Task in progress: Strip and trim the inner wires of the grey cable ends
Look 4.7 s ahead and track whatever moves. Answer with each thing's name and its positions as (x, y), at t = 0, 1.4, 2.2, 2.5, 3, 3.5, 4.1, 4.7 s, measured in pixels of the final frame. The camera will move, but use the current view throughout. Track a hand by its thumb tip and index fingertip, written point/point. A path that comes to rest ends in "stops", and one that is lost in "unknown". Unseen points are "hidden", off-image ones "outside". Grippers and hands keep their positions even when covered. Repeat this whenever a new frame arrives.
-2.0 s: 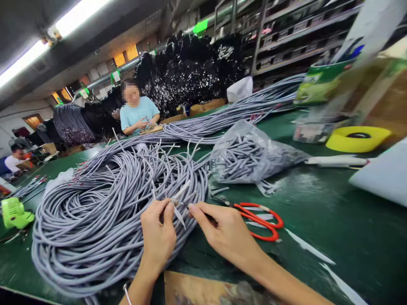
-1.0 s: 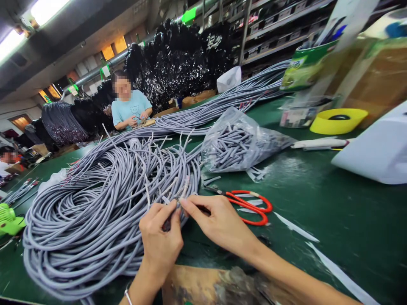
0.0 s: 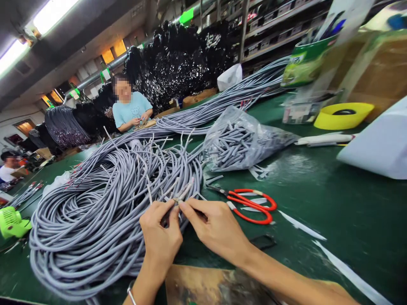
grey cable with stripped end: (176, 203) (171, 204) (169, 205) (167, 210) (169, 200) (173, 203) stops
left hand: (174, 207)/(179, 204) (168, 200)/(174, 214) (173, 204)/(178, 210) (168, 206)/(171, 214) (166, 202)/(171, 201) (170, 206)/(176, 203) (173, 207)/(181, 205) (173, 206)/(179, 204)
right hand: (181, 199)/(187, 221) (180, 207)/(187, 227) (176, 206)/(175, 221) (173, 215)/(170, 224) (187, 201)/(187, 208) (188, 201)/(190, 210) (182, 203)/(195, 223) (183, 202)/(198, 225)

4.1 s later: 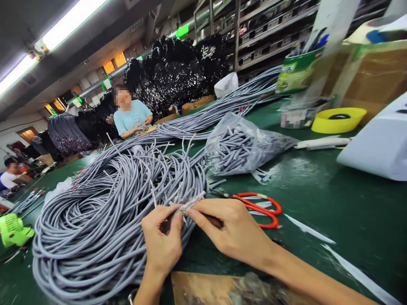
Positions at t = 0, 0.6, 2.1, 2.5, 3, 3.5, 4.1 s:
grey cable with stripped end: (182, 208) (180, 207) (166, 204) (174, 204) (177, 209) (180, 206) (183, 211)
left hand: (180, 210)/(187, 208) (179, 209)/(185, 208) (169, 200)/(168, 196) (175, 205)/(176, 207) (181, 205)/(180, 206) (181, 208)/(180, 209) (179, 213)/(182, 212)
right hand: (189, 206)/(202, 227) (190, 205)/(206, 228) (183, 209)/(194, 231) (183, 206)/(185, 224) (185, 222)/(188, 240) (190, 202)/(194, 216) (195, 207)/(198, 220)

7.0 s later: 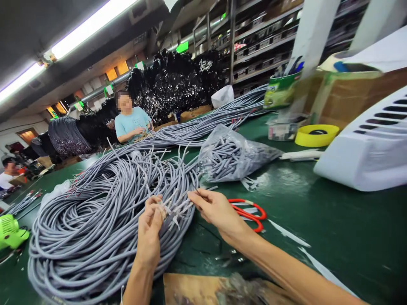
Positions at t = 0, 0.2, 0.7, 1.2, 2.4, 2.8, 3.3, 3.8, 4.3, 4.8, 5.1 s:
grey cable with stripped end: (167, 210) (166, 206) (169, 213) (173, 210) (165, 206) (170, 208) (173, 210) (174, 212) (176, 210) (177, 212) (159, 203)
left hand: (161, 206)/(166, 212) (144, 203)/(149, 209) (157, 211)/(157, 199) (176, 215)/(174, 215) (167, 207)/(168, 207) (170, 211)/(173, 211) (171, 214)/(176, 213) (171, 215)/(179, 216) (175, 213)/(175, 208) (174, 213)/(176, 216) (156, 200)/(155, 207)
right hand: (184, 192)/(193, 205) (183, 190)/(192, 204) (185, 190)/(195, 203) (180, 196)/(179, 197) (188, 186)/(195, 188) (185, 201)/(183, 204) (186, 201)/(184, 205) (184, 204)/(186, 210) (177, 205)/(182, 210) (177, 209)/(185, 217) (188, 242)/(194, 251)

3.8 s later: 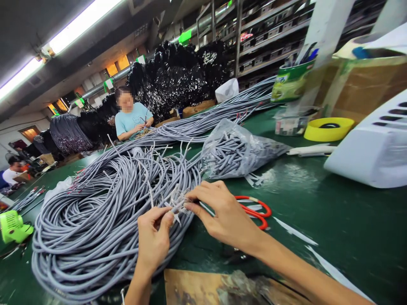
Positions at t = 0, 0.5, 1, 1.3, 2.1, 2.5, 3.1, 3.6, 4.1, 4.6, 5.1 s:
grey cable with stripped end: (175, 209) (177, 207) (178, 209) (159, 201) (171, 211) (175, 209) (176, 214) (178, 214) (172, 209) (173, 214) (172, 214)
left hand: (172, 212)/(179, 213) (176, 210)/(176, 205) (175, 210)/(176, 213) (156, 197)/(155, 204) (153, 204)/(152, 212) (170, 212)/(168, 205) (172, 216)/(175, 216) (175, 217)/(180, 217) (166, 208)/(174, 216) (169, 210)/(172, 231) (174, 212)/(172, 213)
right hand: (184, 201)/(187, 207) (177, 203)/(183, 207) (177, 206)/(186, 214) (188, 241)/(195, 249) (175, 209)/(177, 216) (181, 200)/(182, 205) (182, 202)/(181, 200) (179, 213)/(184, 197) (198, 187)/(204, 182) (177, 217)/(175, 195) (173, 212)/(178, 204)

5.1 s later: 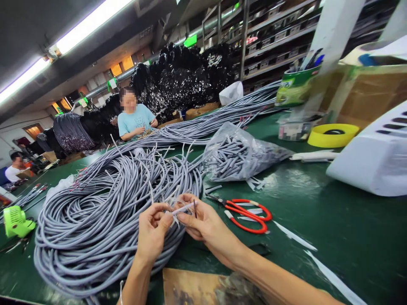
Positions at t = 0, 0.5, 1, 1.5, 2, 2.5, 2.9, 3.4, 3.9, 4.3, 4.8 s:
grey cable with stripped end: (173, 213) (168, 211) (173, 217) (174, 218) (173, 207) (163, 207) (174, 218) (173, 213) (161, 211) (173, 212) (156, 225)
left hand: (175, 211)/(173, 213) (166, 210)/(178, 214) (171, 215)/(165, 187) (172, 218)/(157, 186) (171, 203)/(177, 207) (151, 197)/(153, 209) (170, 220)/(169, 217) (168, 216)/(172, 212) (159, 210)/(164, 228) (171, 206)/(175, 225) (141, 228)/(148, 239)
right hand: (174, 211)/(179, 205) (174, 213)/(179, 201) (175, 221)/(171, 198) (183, 219)/(173, 198) (176, 212)/(179, 199) (199, 191)/(204, 188) (178, 214)/(168, 215) (181, 213)/(172, 220) (191, 192)/(184, 193) (183, 198)/(187, 213) (188, 196)/(189, 210)

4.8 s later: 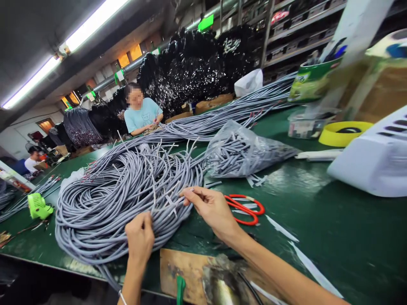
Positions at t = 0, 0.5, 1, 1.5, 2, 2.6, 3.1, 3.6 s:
grey cable with stripped end: (156, 213) (174, 199) (187, 212) (181, 206) (183, 203) (177, 202) stops
left hand: (144, 215)/(149, 224) (186, 206)/(189, 201) (188, 208)/(203, 207) (185, 202)/(192, 211) (182, 203)/(191, 197) (179, 200)/(185, 200) stops
right hand: (184, 189)/(184, 201) (188, 183)/(183, 190) (194, 192)/(210, 211) (198, 193)/(191, 194) (192, 196)/(203, 215) (191, 202)/(195, 222) (195, 199)/(202, 220) (191, 203)/(199, 223)

